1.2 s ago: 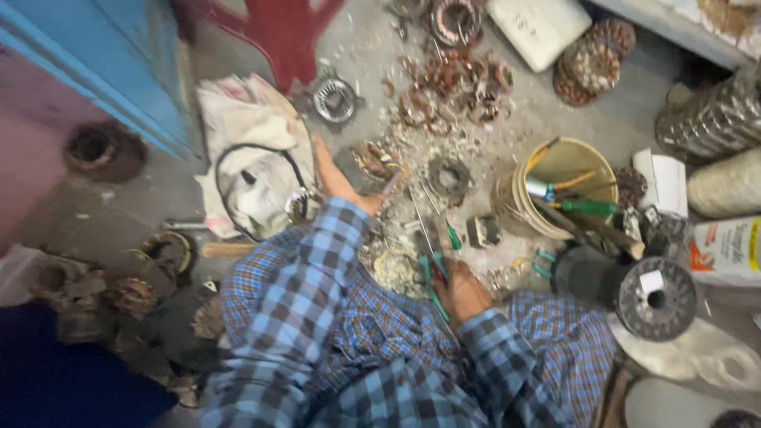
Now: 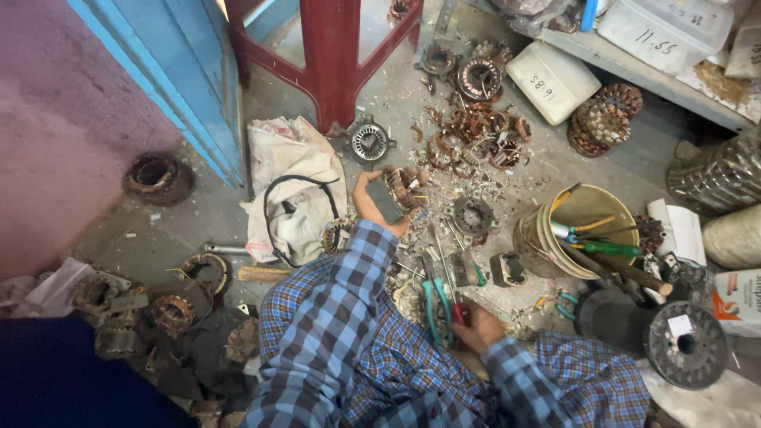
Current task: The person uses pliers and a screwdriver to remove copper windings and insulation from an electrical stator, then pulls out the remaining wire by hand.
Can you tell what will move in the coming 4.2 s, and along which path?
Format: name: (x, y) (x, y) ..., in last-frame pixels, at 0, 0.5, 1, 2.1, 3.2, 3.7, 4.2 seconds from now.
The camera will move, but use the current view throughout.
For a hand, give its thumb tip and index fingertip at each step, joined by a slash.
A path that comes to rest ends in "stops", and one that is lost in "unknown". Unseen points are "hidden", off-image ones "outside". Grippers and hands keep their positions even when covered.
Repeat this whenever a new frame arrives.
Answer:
square stator with copper windings: (397, 193) (385, 196) (387, 198) (371, 196) (393, 203) (380, 207) (392, 197)
long red-handled screwdriver: (448, 283) (445, 286) (458, 293) (436, 286) (448, 276) (461, 261) (461, 261)
left hand: (376, 174)/(389, 170) (366, 174)/(378, 166) (364, 171)/(380, 166) (345, 176)/(358, 173) (392, 186)/(385, 186) (382, 198)/(366, 195) (383, 187)/(372, 174)
right hand: (455, 325)/(461, 305) (472, 331)/(465, 300) (488, 316)/(465, 296) (464, 318)/(446, 299) (448, 321)/(455, 294) (452, 314)/(461, 287) (458, 305)/(463, 277)

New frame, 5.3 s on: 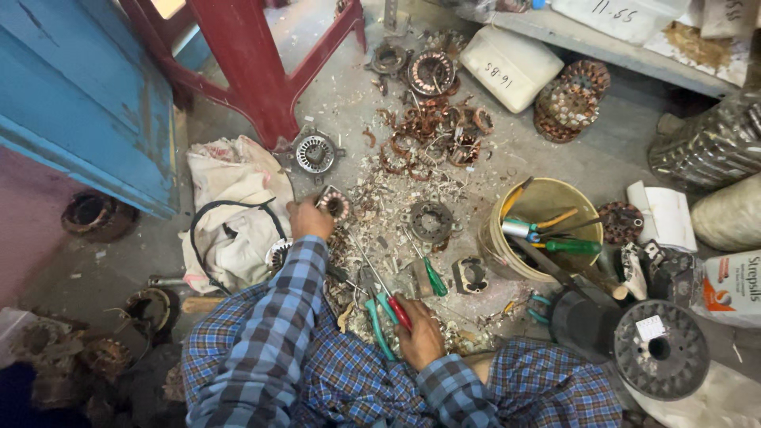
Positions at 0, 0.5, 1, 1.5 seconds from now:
square stator with copper windings: (333, 206) (323, 198) (309, 200) (309, 200)
left hand: (324, 207)/(316, 195) (335, 211)/(321, 194) (377, 197)/(371, 180) (431, 107)/(433, 77)
right hand: (398, 328)/(398, 294) (398, 324)/(399, 291) (385, 314)/(388, 290) (372, 288)/(379, 264)

